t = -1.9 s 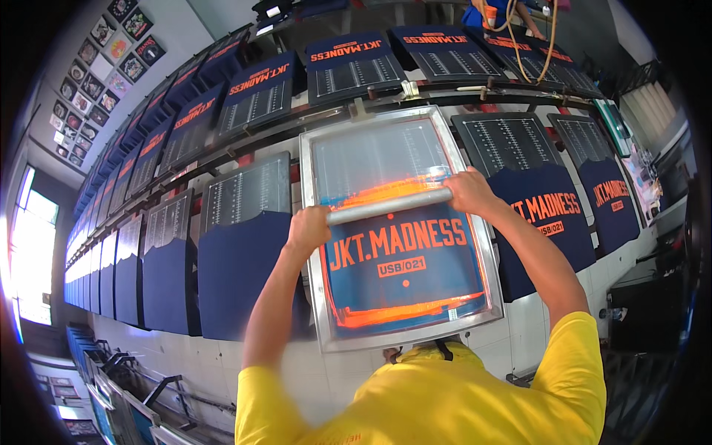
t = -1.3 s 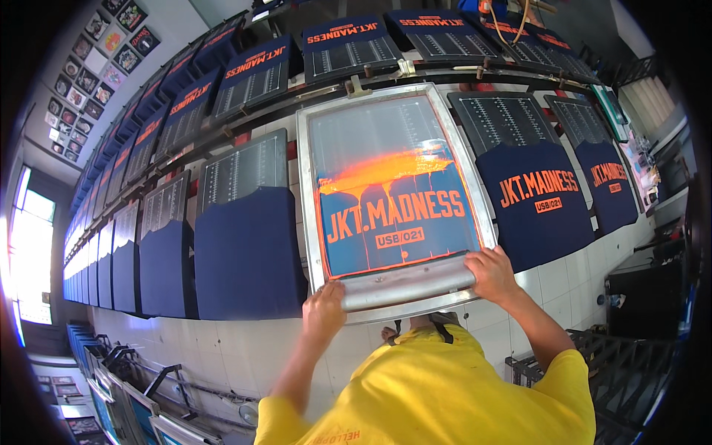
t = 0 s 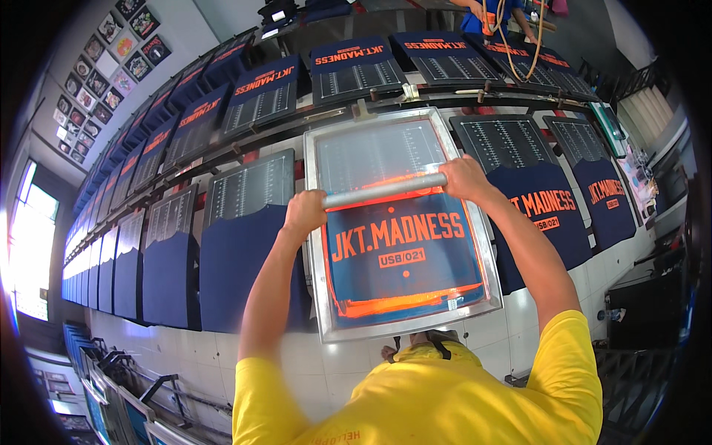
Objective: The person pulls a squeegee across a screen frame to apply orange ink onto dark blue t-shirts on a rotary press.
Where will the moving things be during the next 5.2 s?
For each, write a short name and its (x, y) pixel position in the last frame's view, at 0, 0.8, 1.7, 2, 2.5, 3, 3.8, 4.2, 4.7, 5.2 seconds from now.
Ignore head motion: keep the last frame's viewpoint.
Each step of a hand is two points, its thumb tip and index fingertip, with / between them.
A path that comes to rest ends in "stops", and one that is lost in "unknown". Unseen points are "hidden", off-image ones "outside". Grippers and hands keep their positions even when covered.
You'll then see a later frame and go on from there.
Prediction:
aluminium screen printing frame: (396, 221) (396, 221) (393, 216) (394, 214) (394, 215) (394, 216) (341, 229) (267, 250) (256, 241) (255, 242)
metal-handled squeegee: (385, 190) (410, 305) (410, 311) (411, 311) (409, 314) (410, 315) (362, 335) (286, 343) (269, 328) (267, 328)
left hand: (316, 210)/(324, 203) (341, 322)/(348, 310) (322, 310)/(315, 300) (318, 306)/(316, 305) (315, 302)/(317, 306) (312, 302)/(315, 304) (267, 317)/(272, 317) (217, 323)/(224, 325) (205, 308)/(211, 311) (203, 306)/(209, 309)
right hand: (449, 182)/(445, 181) (478, 291)/(475, 287) (497, 267)/(497, 259) (495, 261)/(494, 259) (493, 256)/(492, 257) (492, 254)/(489, 259) (462, 270)/(460, 283) (373, 292)/(370, 302) (348, 283)/(350, 291) (345, 284)/(346, 292)

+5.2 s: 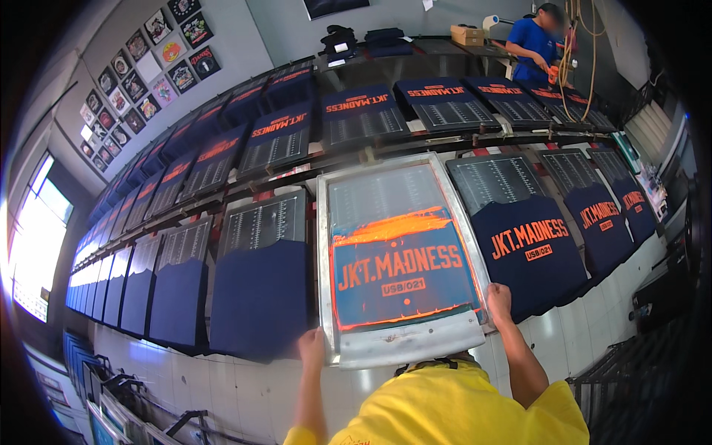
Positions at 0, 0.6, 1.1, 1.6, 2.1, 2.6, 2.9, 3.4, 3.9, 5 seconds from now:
metal-handled squeegee: (412, 342) (409, 344) (409, 343) (407, 348) (411, 342) (408, 339) (410, 331) (402, 238) (399, 225) (415, 311)
left hand: (319, 329)/(321, 333) (317, 330)/(318, 334) (319, 328)/(317, 335) (316, 331)/(314, 342) (318, 328)/(317, 336) (382, 373)/(388, 378) (414, 355)/(424, 367) (414, 356)/(416, 373) stops
right hand: (491, 284)/(487, 293) (487, 285)/(483, 297) (485, 283)/(482, 293) (485, 289)/(480, 297) (485, 286)/(487, 276) (442, 348)/(427, 333) (433, 332)/(429, 322) (424, 245)/(421, 232) (416, 226)/(412, 217) (435, 313)/(435, 302)

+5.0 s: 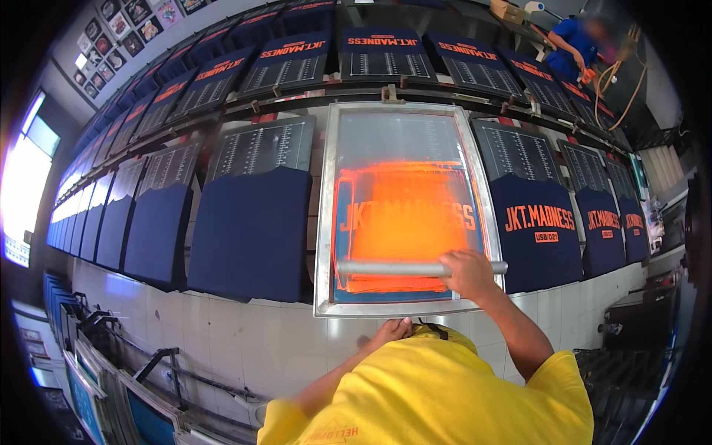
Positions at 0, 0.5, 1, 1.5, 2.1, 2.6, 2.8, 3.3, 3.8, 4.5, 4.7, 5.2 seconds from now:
metal-handled squeegee: (421, 269) (406, 178) (406, 246) (419, 292) (420, 297) (418, 298) (417, 298) (414, 303) (416, 299) (423, 279) (420, 298) (420, 229)
left hand: (409, 316)/(406, 334) (410, 318)/(413, 327) (408, 316)/(404, 335) (406, 314)/(402, 330) (404, 328)/(403, 329) (308, 280)/(304, 271) (313, 285)/(310, 280) (308, 286)/(306, 285) (336, 304)/(328, 286) (348, 287)/(356, 276) (347, 303)/(359, 287) (351, 238)/(359, 227)
right hand: (441, 276)/(444, 263) (421, 189)/(424, 178) (427, 254)/(427, 243) (442, 297)/(442, 287) (426, 322)/(436, 297) (492, 265)/(494, 258) (491, 263)/(491, 258) (491, 264)/(490, 261) (478, 301)/(483, 278) (480, 285)/(484, 276) (479, 301)/(480, 293) (476, 232)/(476, 225)

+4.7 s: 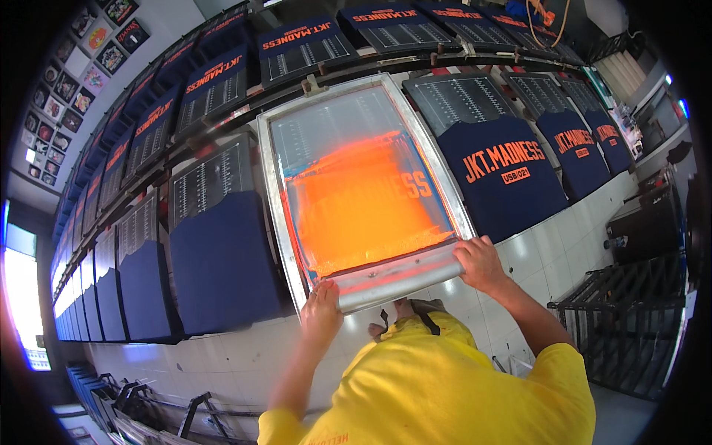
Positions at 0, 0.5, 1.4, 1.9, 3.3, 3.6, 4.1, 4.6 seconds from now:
metal-handled squeegee: (398, 278) (378, 208) (380, 270) (365, 231) (381, 260) (363, 206) (353, 171) (358, 179)
left hand: (329, 303)/(334, 286) (313, 240)/(318, 226) (312, 300)/(319, 285) (302, 259)/(307, 243) (318, 290)/(323, 274) (300, 235)/(306, 222) (286, 198)/(291, 189) (283, 212)/(288, 198)
right hand: (462, 263)/(460, 255) (439, 194)/(436, 186) (450, 250)/(444, 243) (435, 216)/(430, 213) (453, 242)/(447, 236) (429, 194)/(425, 186) (415, 154)/(414, 151) (429, 163)/(430, 157)

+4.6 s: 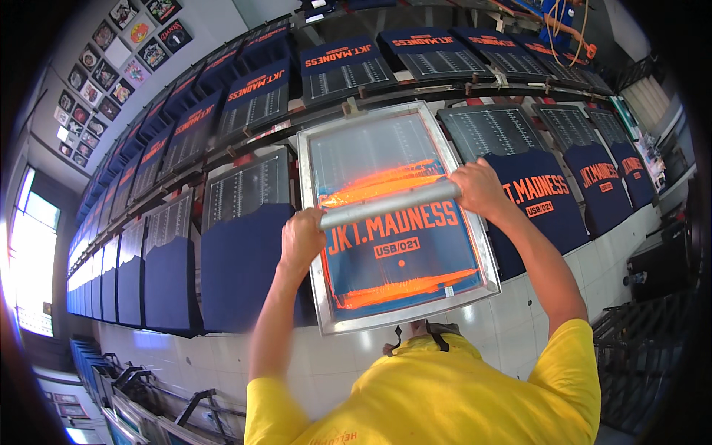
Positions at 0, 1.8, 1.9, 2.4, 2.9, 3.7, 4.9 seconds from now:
aluminium screen printing frame: (389, 212) (388, 208) (387, 208) (387, 210) (386, 211) (369, 207) (267, 241)
metal-handled squeegee: (389, 204) (410, 306) (409, 306) (408, 307) (408, 308) (386, 318) (268, 328)
left hand: (316, 227)/(322, 215) (315, 296)/(314, 295) (315, 296)/(314, 295) (313, 296)/(315, 298) (308, 295)/(313, 296) (286, 301)/(289, 301) (204, 309)/(210, 312)
right hand: (457, 193)/(458, 188) (490, 248)/(489, 247) (489, 248)/(489, 247) (488, 248)/(488, 249) (488, 248)/(487, 248) (483, 251)/(482, 246) (345, 280)/(348, 275)

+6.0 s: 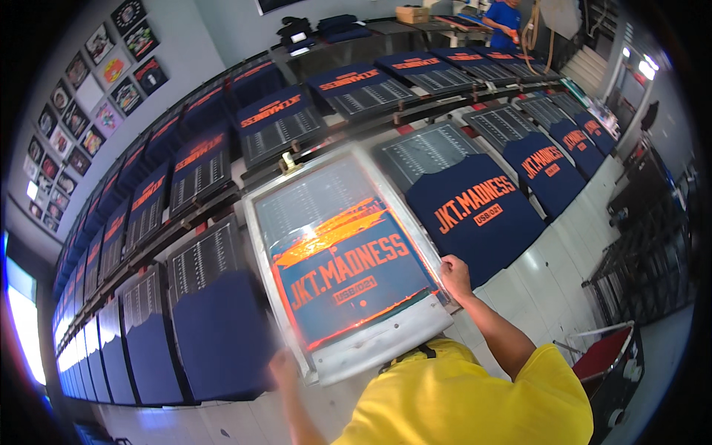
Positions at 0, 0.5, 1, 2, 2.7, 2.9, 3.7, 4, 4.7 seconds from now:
metal-handled squeegee: (384, 340) (386, 346) (387, 352) (383, 347) (368, 361) (363, 363) (387, 344) stops
left hand: (286, 348)/(289, 351) (305, 383)/(311, 386) (314, 399)/(314, 399) (316, 400)/(320, 400) (334, 395)/(334, 391) (332, 395)/(335, 390) (302, 367)/(299, 364) (292, 357)/(289, 356) (289, 351)/(292, 361)
right hand: (444, 263)/(442, 260) (407, 198)/(408, 198) (359, 147)/(357, 147) (286, 176)/(286, 177) (262, 194)/(261, 194) (262, 189)/(258, 188) (455, 252)/(451, 246) (451, 272)/(448, 268) (447, 268)/(444, 264)

